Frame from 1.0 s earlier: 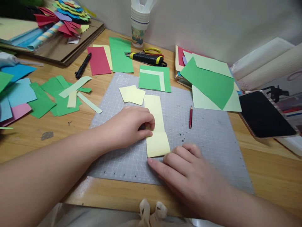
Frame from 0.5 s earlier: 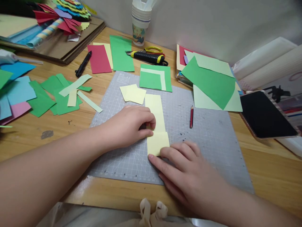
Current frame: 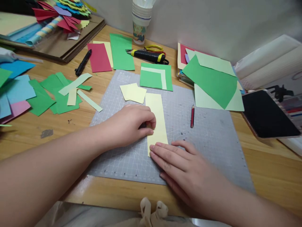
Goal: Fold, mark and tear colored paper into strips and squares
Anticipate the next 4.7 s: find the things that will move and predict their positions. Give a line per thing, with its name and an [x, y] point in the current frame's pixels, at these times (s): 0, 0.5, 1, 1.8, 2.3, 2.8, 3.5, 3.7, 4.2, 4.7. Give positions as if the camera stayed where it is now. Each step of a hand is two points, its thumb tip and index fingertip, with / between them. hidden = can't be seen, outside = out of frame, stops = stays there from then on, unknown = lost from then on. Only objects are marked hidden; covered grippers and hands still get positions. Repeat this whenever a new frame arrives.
left hand: [152, 131]/[151, 130] [152, 130]/[152, 130] [151, 130]/[151, 130] [151, 131]/[151, 128] [148, 126]/[151, 126] [150, 131]/[152, 126] [151, 130]/[152, 126] [151, 129]/[152, 125] [153, 129]/[153, 127] [156, 153]/[162, 143]
right hand: [163, 170]/[149, 156] [162, 170]/[149, 156] [165, 172]/[149, 157] [163, 172]/[147, 159] [164, 170]/[149, 159] [156, 176]/[149, 161] [167, 170]/[153, 153] [175, 169]/[161, 152] [180, 163]/[167, 159] [167, 125]/[157, 114]

